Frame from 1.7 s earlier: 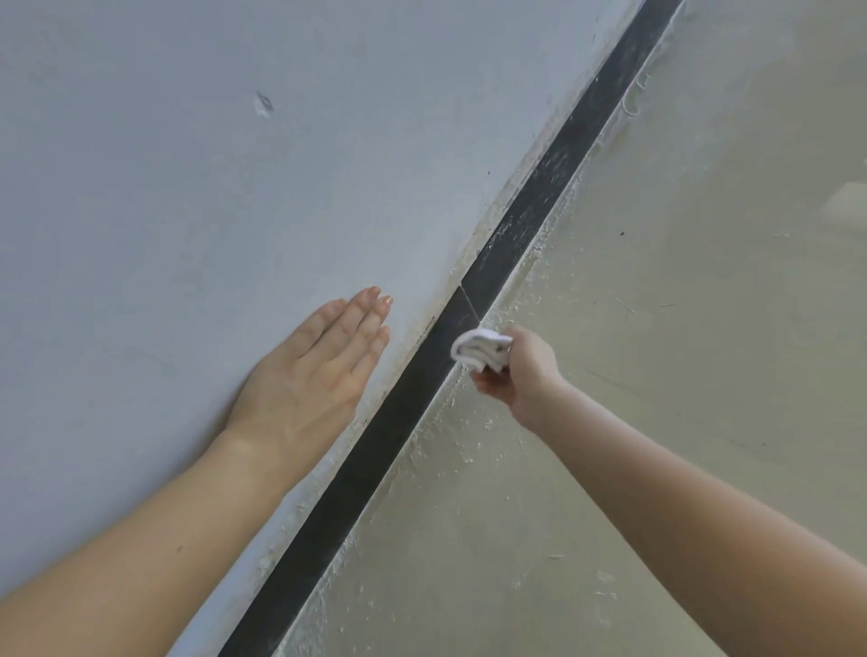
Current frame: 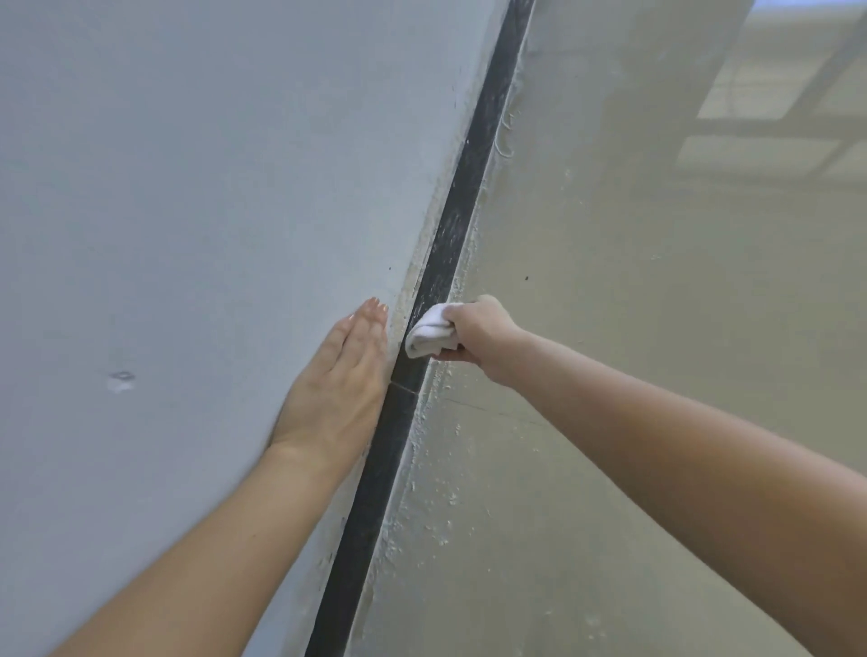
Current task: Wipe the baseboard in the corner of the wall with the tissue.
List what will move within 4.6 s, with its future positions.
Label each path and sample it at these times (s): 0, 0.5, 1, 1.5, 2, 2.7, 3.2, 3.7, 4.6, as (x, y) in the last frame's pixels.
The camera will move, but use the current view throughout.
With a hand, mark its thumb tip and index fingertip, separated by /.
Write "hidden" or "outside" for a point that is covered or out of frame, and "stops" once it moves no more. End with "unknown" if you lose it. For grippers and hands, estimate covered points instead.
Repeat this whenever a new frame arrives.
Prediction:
folded white tissue: (432, 332) (441, 237) (438, 391) (415, 439) (404, 385) (443, 290) (466, 233) (427, 373) (451, 269)
left hand: (368, 379)/(393, 317) (372, 311)/(386, 239) (371, 287)/(383, 208) (394, 293)/(398, 231) (397, 249)/(400, 216) (405, 225)/(404, 207) (402, 218)/(401, 210) (402, 223)/(405, 206) (420, 251)/(424, 181)
right hand: (441, 319)/(431, 301) (455, 230)/(456, 218) (450, 376)/(452, 376) (422, 417)/(425, 404) (418, 364)/(408, 372) unknown

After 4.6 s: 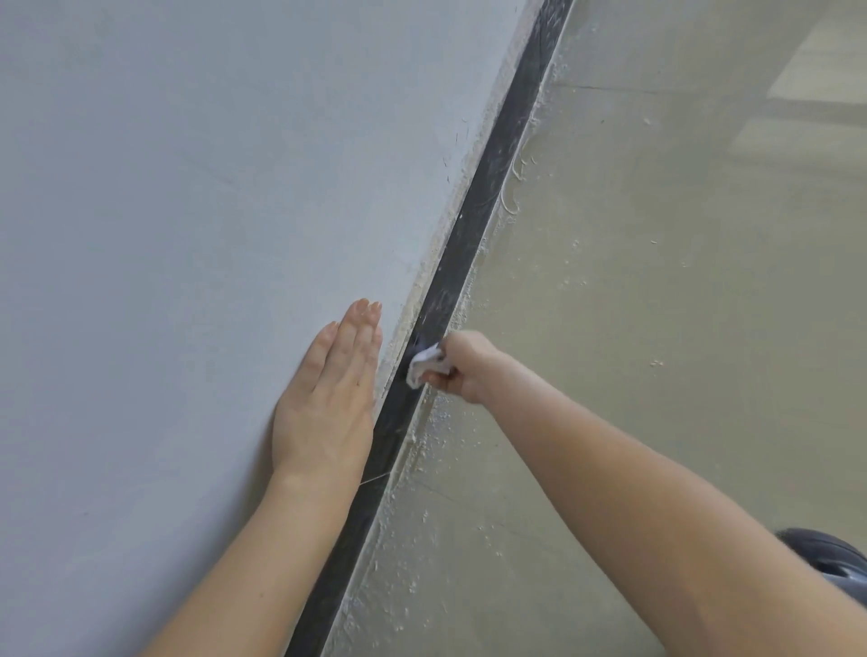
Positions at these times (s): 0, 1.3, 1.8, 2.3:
folded white tissue: (428, 364) (486, 233) (472, 296) (477, 238)
left hand: (383, 380)/(389, 311) (404, 359)/(403, 288) (424, 234)/(446, 156) (453, 174)/(458, 111)
right hand: (439, 369)/(422, 369) (505, 217)/(493, 221) (488, 273)/(483, 281) (489, 222)/(486, 221)

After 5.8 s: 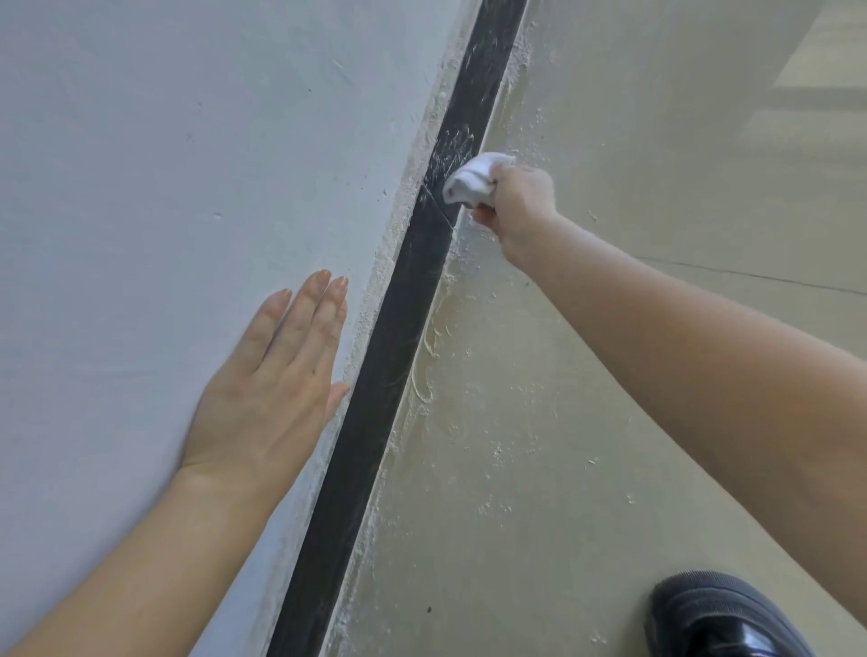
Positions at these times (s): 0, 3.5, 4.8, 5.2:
folded white tissue: (474, 180) (462, 178) (445, 217) (482, 73)
left hand: (350, 361)/(336, 276) (435, 97)/(443, 15) (440, 52)/(444, 37) (432, 102)/(445, 25)
right hand: (497, 180)/(493, 178) (465, 192)/(484, 167) (457, 200)/(449, 212) (492, 69)/(479, 67)

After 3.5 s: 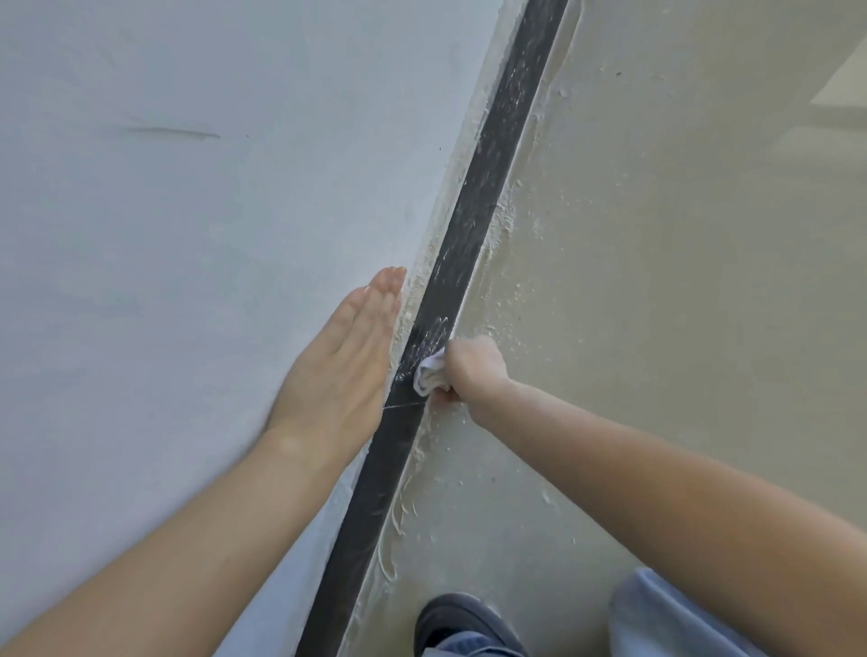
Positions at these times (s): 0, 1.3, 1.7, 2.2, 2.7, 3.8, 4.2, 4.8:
folded white tissue: (431, 373) (405, 441) (449, 290) (434, 360) (530, 166) (462, 241) (475, 235) (493, 228)
left hand: (391, 353)/(398, 280) (381, 378)/(400, 299) (386, 364)/(399, 294) (411, 302)/(424, 222) (422, 258)/(436, 183) (424, 259)/(433, 183) (463, 219)/(449, 140) (483, 19)/outside
right hand: (435, 378)/(451, 372) (419, 420)/(409, 435) (460, 283)/(446, 286) (446, 353)/(432, 356) (548, 167)/(535, 163) (478, 228)/(460, 232) unknown

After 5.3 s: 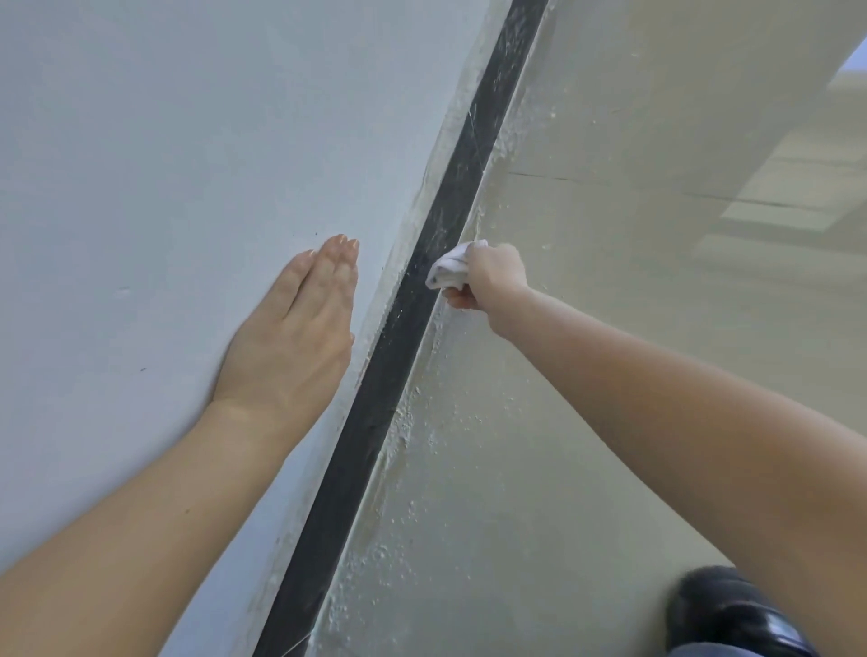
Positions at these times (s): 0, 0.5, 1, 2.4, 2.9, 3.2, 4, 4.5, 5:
folded white tissue: (452, 267) (396, 349) (394, 438) (420, 363) (462, 218) (433, 306) (482, 172) (481, 143) (460, 176)
left hand: (356, 329)/(361, 252) (351, 315)/(362, 247) (355, 315)/(362, 247) (404, 210)/(421, 142) (398, 200)/(398, 142) (402, 201)/(402, 144) (406, 201)/(405, 142) (404, 200)/(396, 146) (408, 204)/(399, 150)
right hand: (464, 257)/(455, 270) (400, 359)/(404, 353) (408, 427)/(400, 432) (438, 348)/(421, 353) (462, 217)/(472, 228) (448, 288)/(435, 301) (488, 161)/(482, 173) (475, 136)/(474, 125) (449, 195)/(450, 169)

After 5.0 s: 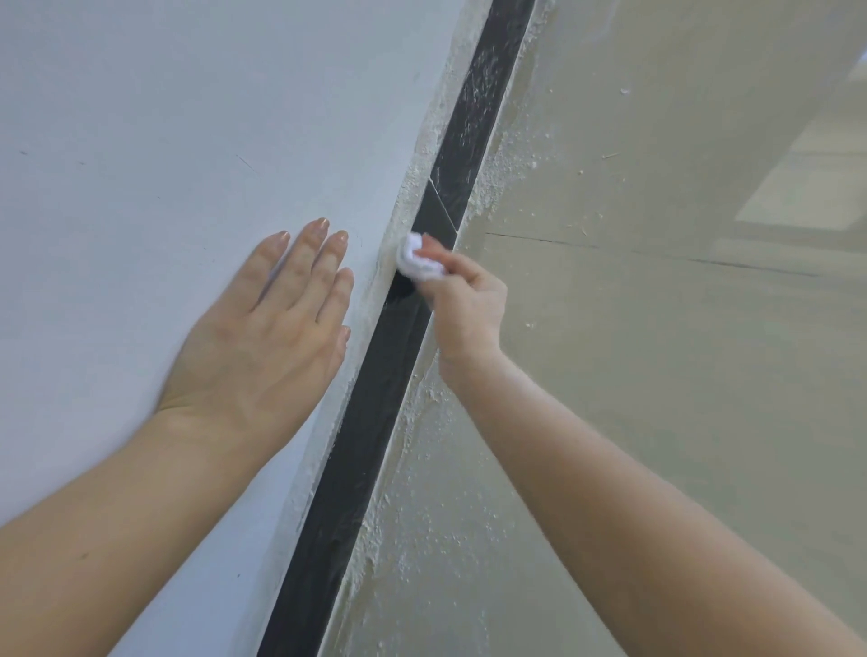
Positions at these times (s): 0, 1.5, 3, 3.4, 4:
folded white tissue: (419, 259) outside (447, 174) (515, 94) (480, 153)
left hand: (344, 317)/(334, 246) outside outside stops
right hand: (408, 281)/(406, 253) outside (462, 175)/(446, 170) (533, 93)/(521, 96) (496, 140)/(489, 134)

